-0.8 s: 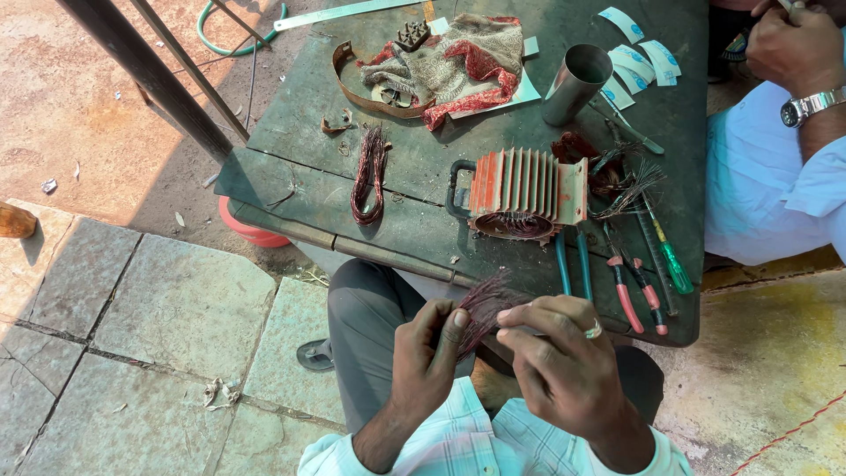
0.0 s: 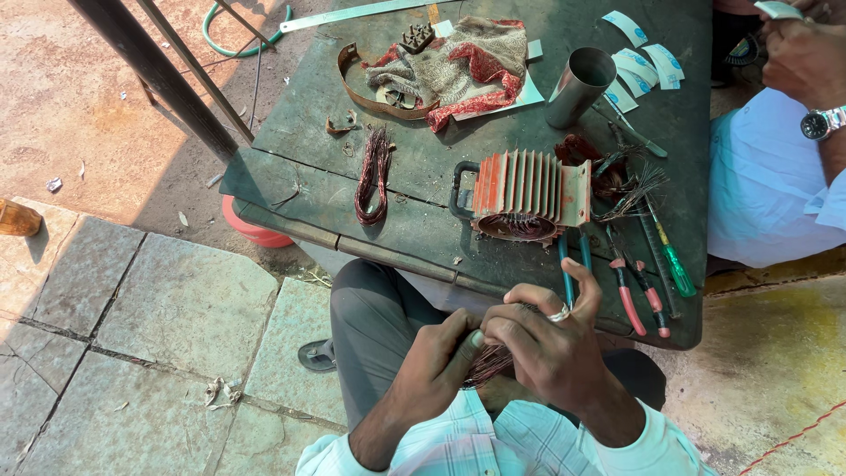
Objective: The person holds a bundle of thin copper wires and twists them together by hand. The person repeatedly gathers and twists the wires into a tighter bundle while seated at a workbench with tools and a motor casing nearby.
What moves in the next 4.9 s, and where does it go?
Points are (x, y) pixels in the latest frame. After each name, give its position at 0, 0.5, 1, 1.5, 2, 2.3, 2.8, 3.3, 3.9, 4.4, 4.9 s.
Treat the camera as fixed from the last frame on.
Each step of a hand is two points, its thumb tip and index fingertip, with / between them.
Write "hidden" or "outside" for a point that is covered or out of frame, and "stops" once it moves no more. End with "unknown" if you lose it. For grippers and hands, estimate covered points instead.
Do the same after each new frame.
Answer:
bundle of thin copper wires: (489, 357) (487, 336) (490, 335) (490, 331) (496, 338) (490, 342) (487, 345) (487, 333) (426, 286) (479, 316) (496, 318)
left hand: (484, 335)/(486, 335) (505, 367)/(493, 347) (501, 377)/(519, 352) (504, 353)/(498, 338) (493, 353)/(499, 369) (483, 343)/(494, 359) (485, 335)/(481, 342) (497, 366)/(485, 365) (370, 266)/(372, 258) (447, 301)/(467, 316) (468, 319)/(483, 341)
right hand: (485, 329)/(489, 331) (505, 345)/(515, 343) (507, 346)/(502, 355) (520, 349)/(510, 334) (508, 352)/(506, 345) (510, 347)/(504, 334) (504, 347)/(496, 328) (511, 355)/(509, 368) (534, 338)/(539, 307) (555, 286)/(527, 311) (531, 293)/(502, 294)

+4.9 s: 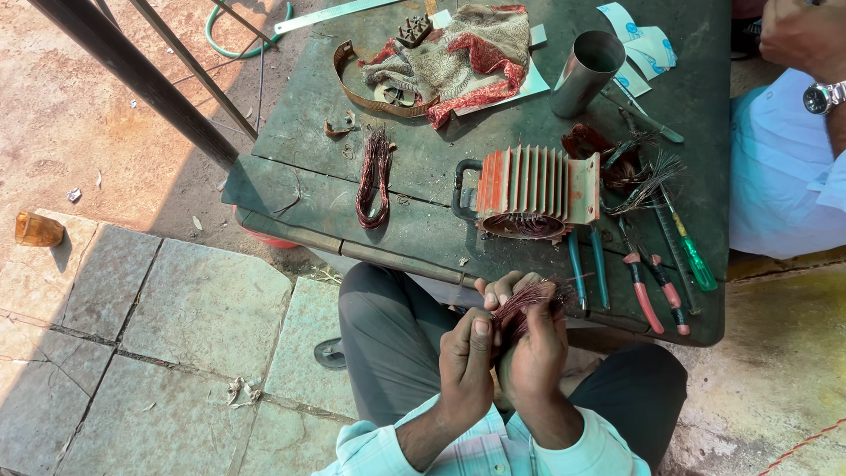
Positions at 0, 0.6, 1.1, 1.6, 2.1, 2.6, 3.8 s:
bundle of thin copper wires: (508, 317) (350, 180) (371, 174) (382, 163) stops
red finned motor casing: (531, 192) (531, 192) (531, 192) (531, 192) (538, 187) (547, 180) (536, 188)
left hand: (478, 319)/(494, 341) (337, 206)/(344, 186) (358, 155)/(347, 145) (416, 152)/(404, 132) (569, 194)/(576, 164) (566, 173)/(573, 152) (537, 199)/(529, 164)
right hand: (542, 292)/(513, 293) (574, 339)/(573, 286) (586, 355)/(581, 310) (562, 316)/(570, 288) (526, 242)/(560, 222) (491, 233)/(611, 203) (506, 233)/(596, 205)

